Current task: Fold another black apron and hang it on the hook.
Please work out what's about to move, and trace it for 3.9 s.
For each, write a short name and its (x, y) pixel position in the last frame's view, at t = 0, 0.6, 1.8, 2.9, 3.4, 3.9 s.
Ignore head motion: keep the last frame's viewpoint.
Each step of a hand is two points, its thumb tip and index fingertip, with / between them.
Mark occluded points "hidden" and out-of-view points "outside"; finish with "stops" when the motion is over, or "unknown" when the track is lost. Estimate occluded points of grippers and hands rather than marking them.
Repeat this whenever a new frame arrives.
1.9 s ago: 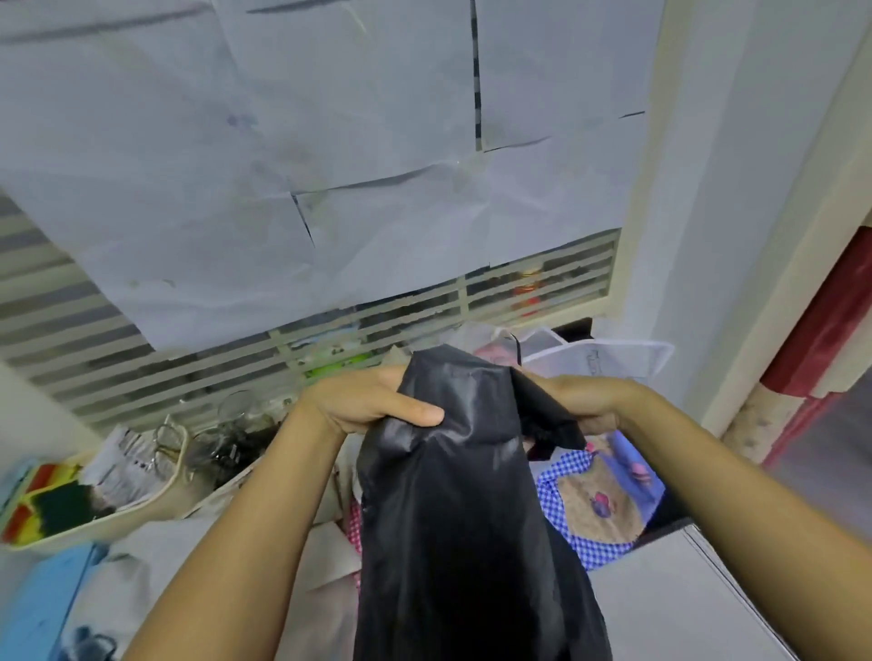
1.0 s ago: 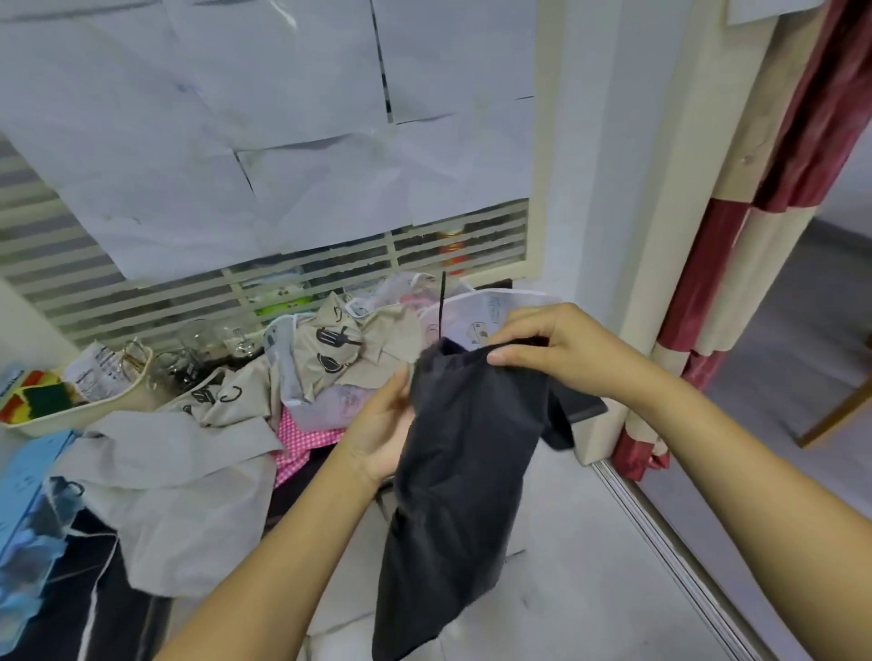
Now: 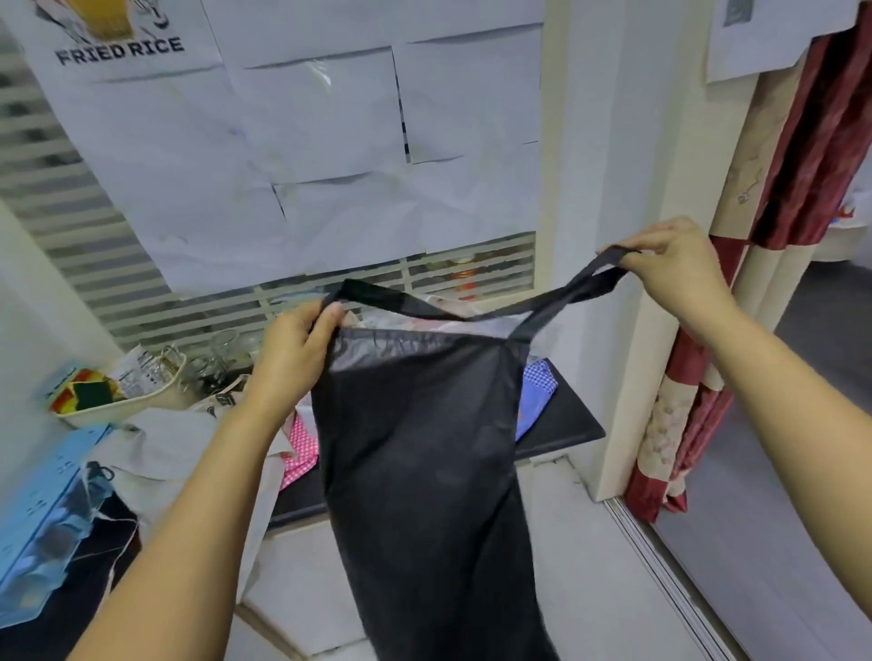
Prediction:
black apron with yellow print: (429, 484) (407, 375) (443, 340) (452, 361) (451, 359) (397, 382)
left hand: (338, 304)/(339, 335) (339, 221)/(355, 245) (359, 282)/(356, 285) (421, 350)/(418, 346) (391, 338)/(396, 342) (280, 354)/(264, 351)
right hand: (616, 246)/(605, 238) (452, 316)/(452, 339) (458, 287)/(465, 287) (420, 309)/(414, 312) (435, 319)/(428, 312) (428, 369)/(420, 346)

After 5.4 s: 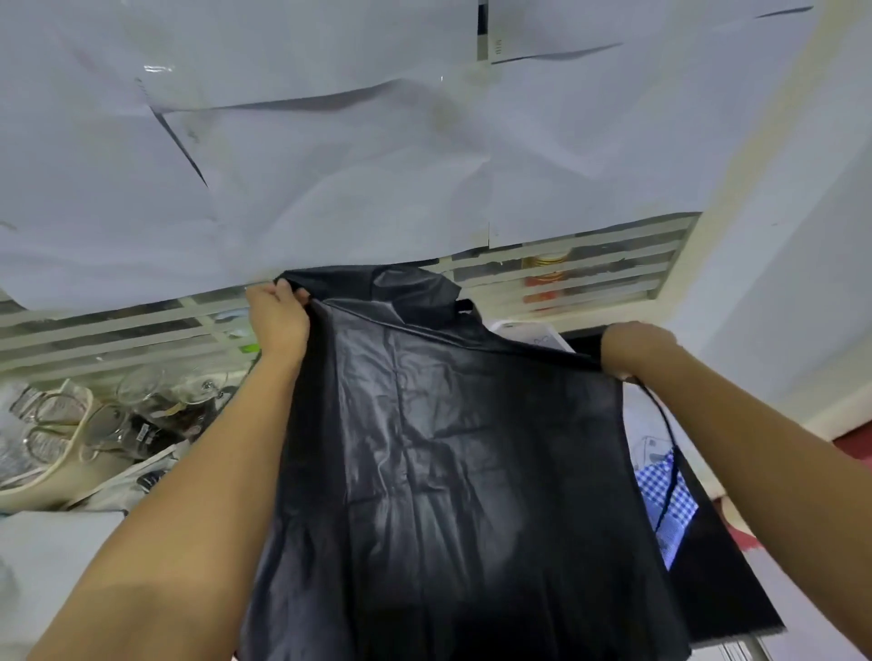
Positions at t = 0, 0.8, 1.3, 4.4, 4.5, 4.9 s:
black apron with yellow print: (450, 477) (436, 523) (433, 550) outside outside outside
left hand: (277, 282)/(281, 290) (383, 581)/(341, 518) (343, 610)/(327, 544) unknown
right hand: (616, 361)/(615, 359) (515, 474)/(530, 470) outside outside outside (600, 522)/(591, 507)

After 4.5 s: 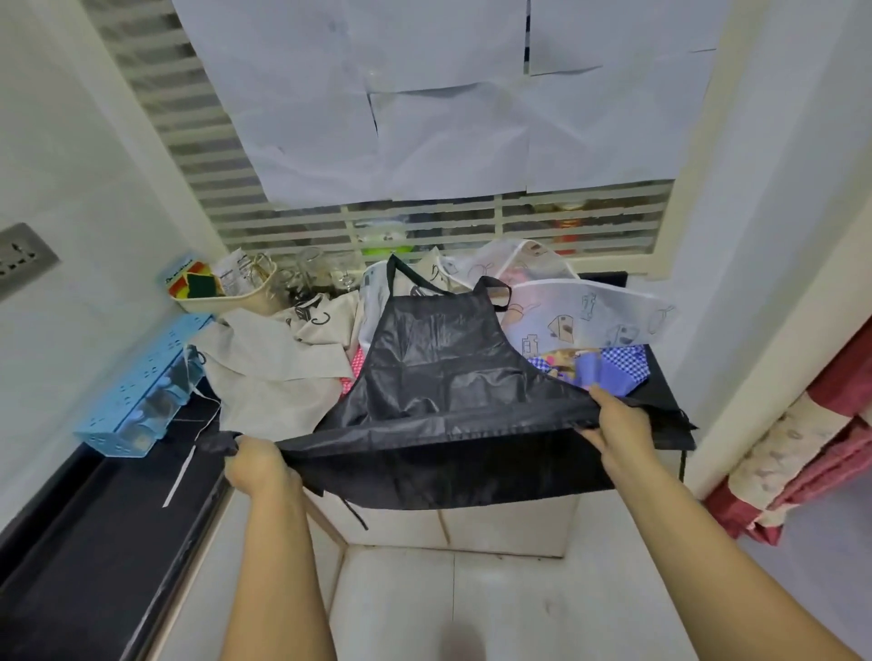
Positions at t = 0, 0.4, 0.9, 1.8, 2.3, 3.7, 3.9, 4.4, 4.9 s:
black apron with yellow print: (450, 416) (442, 391) (441, 381) (448, 381) (452, 393) (466, 393) (455, 392) (444, 395) (452, 383)
left hand: (244, 441)/(254, 446) (288, 348)/(278, 360) (344, 327)/(323, 332) (312, 475)/(299, 479) (312, 465)/(319, 467) (428, 401)/(416, 365) (418, 387)/(411, 352) (380, 374)/(377, 359) (374, 334)/(375, 332)
right hand: (590, 381)/(595, 384) (554, 306)/(554, 312) (475, 338)/(492, 309) (449, 443)/(406, 400) (426, 466)/(434, 482) (498, 448)/(502, 466) (512, 373)/(518, 362) (496, 341)/(508, 340) (487, 317)/(491, 322)

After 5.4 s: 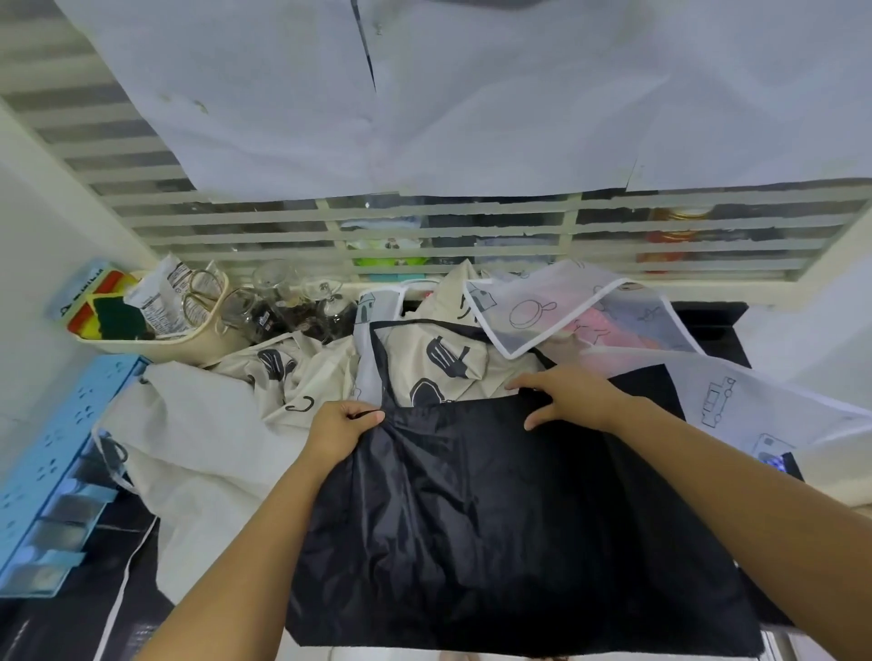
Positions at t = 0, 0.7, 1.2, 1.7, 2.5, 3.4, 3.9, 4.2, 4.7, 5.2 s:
black apron with yellow print: (511, 525) (509, 501) (559, 419) (533, 425) (530, 416) (545, 427) (458, 444) (449, 452) (434, 442) (414, 446)
left hand: (382, 415)/(386, 415) (383, 384)/(389, 384) (440, 292)/(441, 292) (413, 311)/(424, 294) (555, 489)/(529, 454) (678, 449)/(642, 391) (390, 352)/(420, 368) (380, 392)/(377, 401) (371, 348)/(345, 365) (352, 320)/(335, 340)
right hand: (522, 425)/(507, 382) (563, 368)/(577, 384) (626, 274)/(651, 266) (543, 359)/(536, 313) (604, 480)/(602, 461) (833, 472)/(826, 448) (417, 558)/(425, 545) (394, 553)/(405, 539) (441, 488)/(429, 453) (425, 426)/(394, 403)

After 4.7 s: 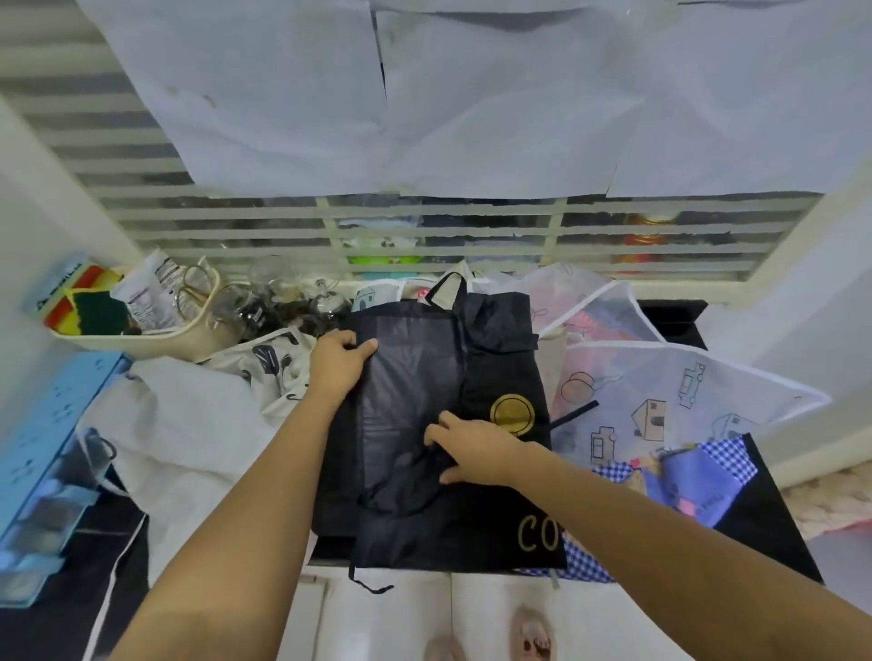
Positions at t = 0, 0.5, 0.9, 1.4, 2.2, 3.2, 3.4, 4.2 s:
black apron with yellow print: (436, 429) (417, 433) (419, 434) (416, 436) (418, 440) (425, 432) (425, 437) (439, 432)
left hand: (372, 341)/(349, 356) (352, 315)/(337, 334) (349, 323)/(344, 342) (356, 394)/(336, 407) (223, 468)/(228, 468) (432, 544)/(389, 456) (426, 582)/(387, 496) (389, 569)/(407, 492)
right hand: (444, 472)/(430, 441) (430, 412)/(400, 391) (493, 331)/(525, 304) (484, 399)/(488, 378) (507, 395)/(508, 361) (515, 305)/(504, 278) (491, 535)/(447, 479) (506, 539)/(470, 509)

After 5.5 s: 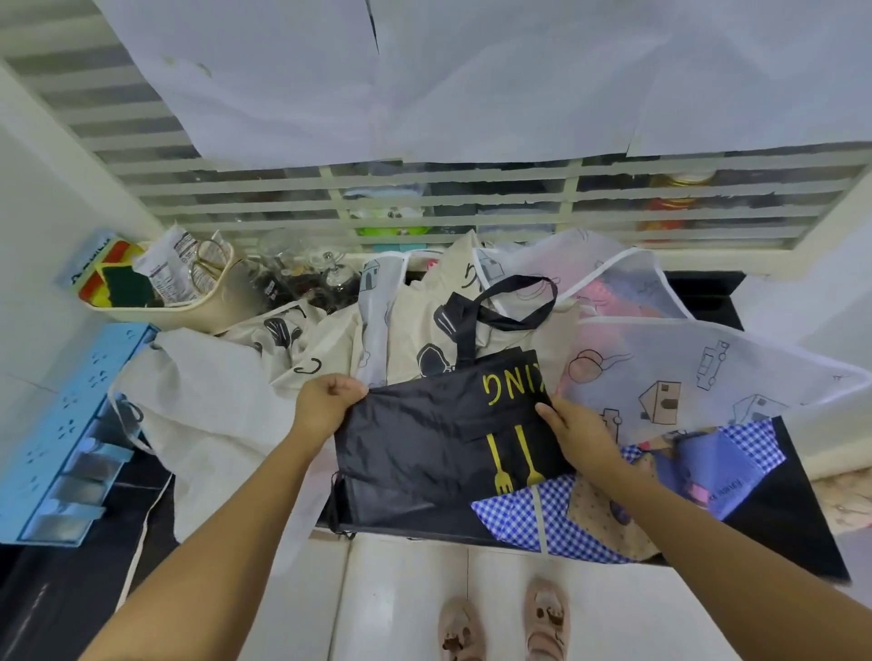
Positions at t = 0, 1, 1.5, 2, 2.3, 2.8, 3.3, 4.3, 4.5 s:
black apron with yellow print: (450, 436) (453, 446) (581, 453) (571, 470) (566, 472) (567, 471) (590, 424) (601, 421) (591, 427)
left hand: (367, 392)/(362, 394) (494, 497)/(456, 416) (554, 426)/(549, 432) (541, 452)/(542, 456) (528, 445)/(539, 459) (511, 481)/(519, 488) (515, 425)/(529, 438) (558, 398)/(548, 380) (542, 410)/(541, 396)
right hand: (540, 404)/(542, 420) (503, 389)/(504, 379) (615, 361)/(615, 338) (612, 562)/(589, 489) (591, 568)/(576, 489) (615, 533)/(587, 474) (640, 442)/(632, 467) (664, 423)/(679, 421) (656, 423)/(666, 415)

